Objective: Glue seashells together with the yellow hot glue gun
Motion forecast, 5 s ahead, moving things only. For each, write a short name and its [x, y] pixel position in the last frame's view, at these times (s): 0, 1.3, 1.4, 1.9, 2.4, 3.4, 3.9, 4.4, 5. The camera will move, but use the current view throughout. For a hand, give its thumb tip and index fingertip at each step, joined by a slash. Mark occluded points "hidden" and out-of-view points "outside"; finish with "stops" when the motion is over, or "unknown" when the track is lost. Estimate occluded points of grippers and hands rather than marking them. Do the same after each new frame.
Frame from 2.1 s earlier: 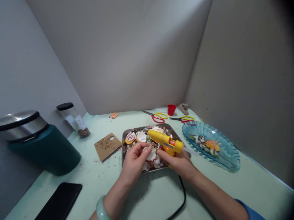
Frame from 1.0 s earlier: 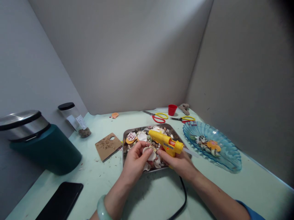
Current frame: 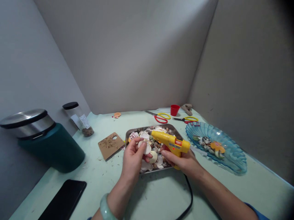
white seashell piece: [145, 147] [143, 146] [143, 146] [143, 145] [143, 145] [143, 146] [141, 145] [138, 142] [139, 142]
left hand: [148, 141]/[143, 140] [145, 140]/[141, 142] [145, 140]/[140, 142] [144, 140]/[140, 142] [144, 140]/[139, 142] [144, 140]/[140, 141] [142, 139]/[139, 141] [139, 139]/[134, 139] [139, 138]/[135, 139]

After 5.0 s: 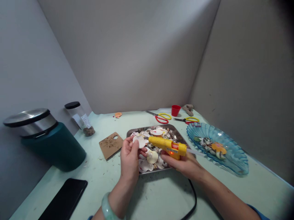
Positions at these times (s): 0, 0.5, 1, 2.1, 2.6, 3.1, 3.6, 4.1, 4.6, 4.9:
white seashell piece: [140, 142] [139, 142] [141, 142] [144, 144] [147, 145] [154, 150] [155, 151] [156, 151] stops
left hand: [140, 138]/[136, 138] [140, 138]/[134, 138] [141, 139]/[136, 138] [145, 140]/[141, 140] [148, 141]/[145, 139] [158, 146]/[152, 145] [159, 147]/[154, 144] [160, 147]/[155, 148] stops
right hand: [161, 155]/[160, 157] [161, 156]/[160, 159] [162, 155]/[159, 157] [161, 155]/[160, 157] [162, 150]/[162, 151] unknown

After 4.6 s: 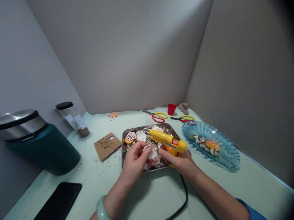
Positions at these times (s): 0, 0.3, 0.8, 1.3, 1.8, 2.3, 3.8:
left hand: [155, 146]/[151, 149] [155, 146]/[151, 150] [150, 143]/[150, 145] [149, 143]/[150, 144] [149, 144]/[151, 144] [150, 144]/[152, 145] [153, 146]/[150, 146]

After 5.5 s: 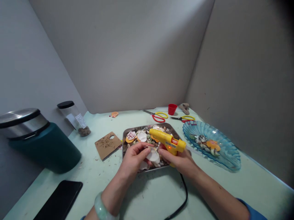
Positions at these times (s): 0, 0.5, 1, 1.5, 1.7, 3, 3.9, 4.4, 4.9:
yellow hot glue gun: [169, 141] [170, 141] [168, 141] [167, 141] [167, 141] [170, 142] [165, 148] stops
white seashell piece: [153, 155] [154, 153] [154, 153] [153, 153] [153, 154] [147, 148] [143, 146] stops
left hand: [154, 148]/[153, 147] [156, 148]/[150, 147] [155, 147]/[151, 146] [154, 145]/[150, 148] [154, 146]/[151, 147] [148, 142]/[145, 139] [143, 140]/[136, 141] [143, 140]/[137, 141] [142, 140]/[136, 139]

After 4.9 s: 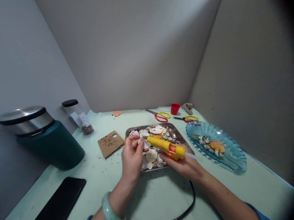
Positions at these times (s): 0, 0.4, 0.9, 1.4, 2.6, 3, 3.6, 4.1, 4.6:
yellow hot glue gun: [168, 147] [169, 146] [168, 146] [168, 146] [170, 144] [178, 138] [177, 137] [180, 136] [180, 136]
white seashell piece: [144, 144] [146, 143] [147, 144] [145, 144] [145, 142] [152, 147] [159, 147] [161, 146] [161, 146]
left hand: [145, 139]/[139, 138] [147, 140]/[140, 138] [147, 140]/[140, 140] [146, 139]/[138, 141] [145, 139]/[139, 138] [150, 142]/[144, 142] [156, 143]/[155, 144] [152, 143]/[154, 139] [152, 143]/[154, 141]
right hand: [161, 155]/[156, 151] [161, 154]/[157, 152] [161, 154]/[156, 151] [162, 154]/[157, 153] [162, 152]/[157, 152] [164, 146]/[164, 144] [165, 143]/[164, 139] [166, 141]/[167, 137] [166, 141]/[166, 137]

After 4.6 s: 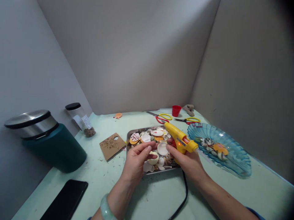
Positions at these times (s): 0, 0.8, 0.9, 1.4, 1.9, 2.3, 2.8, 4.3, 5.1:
yellow hot glue gun: [181, 138] [180, 139] [179, 139] [179, 139] [179, 139] [179, 139] [179, 139] [172, 148] [171, 149]
white seashell piece: [163, 149] [161, 150] [161, 150] [161, 150] [161, 150] [161, 150] [161, 150] [144, 144] [146, 145]
left hand: [153, 146]/[155, 143] [152, 145]/[151, 143] [152, 145]/[150, 143] [150, 142]/[150, 143] [146, 141]/[150, 142] [149, 143]/[150, 142] [161, 150]/[155, 146] [144, 139]/[143, 143] [148, 140]/[145, 145]
right hand: [167, 144]/[168, 139] [166, 145]/[166, 141] [166, 145]/[166, 141] [167, 145]/[166, 141] [167, 145]/[166, 141] [167, 145]/[166, 142] [167, 145]/[166, 141] [163, 156]/[160, 155] [162, 156]/[157, 155]

